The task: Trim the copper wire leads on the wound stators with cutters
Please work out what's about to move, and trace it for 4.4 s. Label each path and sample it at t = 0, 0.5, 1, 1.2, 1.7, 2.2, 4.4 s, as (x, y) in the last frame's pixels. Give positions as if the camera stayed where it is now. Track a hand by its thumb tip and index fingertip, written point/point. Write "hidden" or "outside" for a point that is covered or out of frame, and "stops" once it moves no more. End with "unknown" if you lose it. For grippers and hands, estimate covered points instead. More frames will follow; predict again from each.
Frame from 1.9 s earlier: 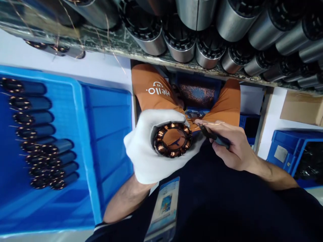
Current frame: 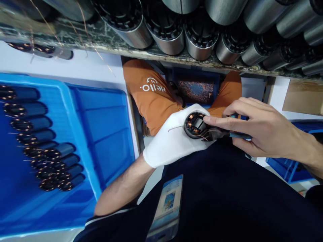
teal-handled wire cutters: (226, 133) (228, 132) (229, 131) (222, 126) (210, 116) (205, 108) (199, 120)
copper-wound stator: (196, 125) (203, 122) (206, 125) (208, 126) (205, 140) (18, 137) hidden
copper-wound stator: outside outside outside outside outside outside (161, 125)
left hand: (212, 137)/(210, 124) (213, 129)/(205, 121) unknown
right hand: (233, 131)/(207, 120) (228, 132)/(205, 113) (232, 131)/(206, 120) (228, 127)/(206, 115) (209, 146)/(207, 136) (204, 118)/(198, 119) (192, 126)/(180, 116)

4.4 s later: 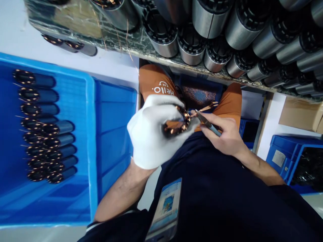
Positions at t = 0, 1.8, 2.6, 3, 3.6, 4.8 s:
teal-handled wire cutters: (206, 122) (224, 134) (217, 119) (203, 125) (211, 121) (213, 129)
copper-wound stator: (176, 122) (207, 126) (205, 131) (200, 143) (47, 114) hidden
copper-wound stator: (117, 11) (117, 11) (117, 11) (117, 11) (117, 11) (164, 115)
left hand: (193, 119)/(178, 114) (209, 131)/(206, 121) (215, 122)/(215, 131) unknown
right hand: (200, 127)/(191, 117) (228, 133)/(206, 115) (209, 141)/(204, 112) (207, 149)/(204, 143) (207, 133)/(209, 138) (213, 139)/(200, 118)

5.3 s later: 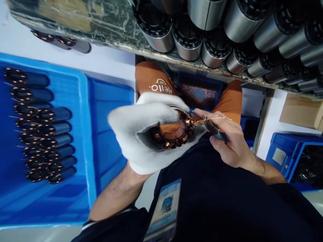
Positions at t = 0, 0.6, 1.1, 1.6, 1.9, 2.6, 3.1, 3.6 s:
teal-handled wire cutters: (212, 128) (200, 107) (216, 99) (221, 135) (223, 137) (224, 131) (224, 128) (222, 127)
copper-wound stator: (169, 110) (174, 107) (195, 117) (191, 127) (196, 129) (202, 126) (207, 126) (210, 128)
right hand: (207, 140)/(193, 117) (194, 114)/(186, 105) (198, 136)/(194, 110) (227, 134)/(203, 121) (230, 136)/(207, 124) (231, 131)/(208, 118) (229, 129)/(206, 113) (227, 126)/(205, 114)

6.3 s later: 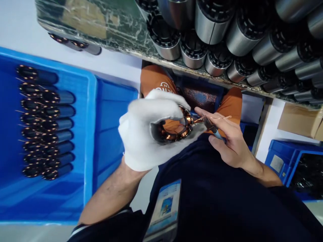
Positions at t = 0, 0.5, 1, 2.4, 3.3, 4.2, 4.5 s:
teal-handled wire cutters: (210, 126) (205, 114) (220, 101) (222, 137) (206, 123) (209, 126) (207, 129)
copper-wound stator: (173, 126) (175, 115) (198, 116) (206, 134) (202, 144) outside hidden
left hand: (195, 132)/(183, 126) (192, 117)/(178, 106) (189, 135)/(189, 109) (210, 140)/(207, 136) (203, 149)/(203, 134) (48, 69)/(38, 90) (37, 18)/(43, 58)
right hand: (205, 139)/(195, 112) (199, 122)/(190, 111) (195, 135)/(197, 108) (224, 136)/(202, 120) (207, 154)/(202, 145) (199, 136)/(201, 133) (199, 138)/(198, 126)

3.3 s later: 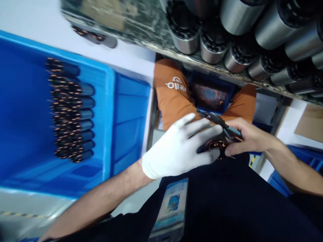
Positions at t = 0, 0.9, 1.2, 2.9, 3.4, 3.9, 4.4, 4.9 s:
teal-handled wire cutters: (221, 124) (221, 126) (218, 129) (232, 136) (224, 122) (220, 104) (246, 139) (243, 141)
copper-wound stator: (216, 145) (39, 68) hidden hidden hidden hidden hidden hidden
copper-wound stator: hidden hidden hidden (191, 135) (193, 120) (208, 123) (211, 130) (214, 130)
left hand: (216, 151)/(218, 136) (77, 62)/(69, 81) (69, 9)/(73, 51) (208, 139)/(211, 113) (206, 117)/(199, 98) unknown
right hand: (220, 157)/(215, 146) (211, 136)/(212, 132) (210, 137)/(209, 124) (227, 145)/(217, 117) (218, 124)/(208, 107) (213, 126)/(208, 115) (227, 149)/(224, 128) (249, 144)/(230, 126)

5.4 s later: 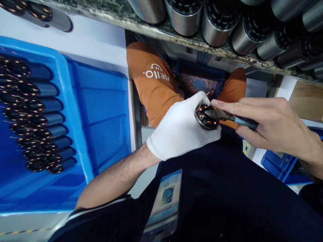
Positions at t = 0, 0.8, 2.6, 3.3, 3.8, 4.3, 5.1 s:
teal-handled wire cutters: (228, 117) (224, 107) (201, 115) (230, 112) (224, 116) (216, 118) (208, 81)
copper-wound stator: (207, 116) (208, 115) hidden hidden (3, 48) stops
copper-wound stator: hidden hidden hidden hidden (170, 109) (184, 103) (193, 100)
left hand: (215, 125)/(207, 116) (211, 124)/(219, 116) unknown
right hand: (235, 124)/(212, 103) (216, 138)/(212, 121) (196, 120)/(190, 123) (224, 117)/(216, 114) (216, 126)/(203, 97) (208, 125)/(189, 103) (196, 110)/(193, 94)

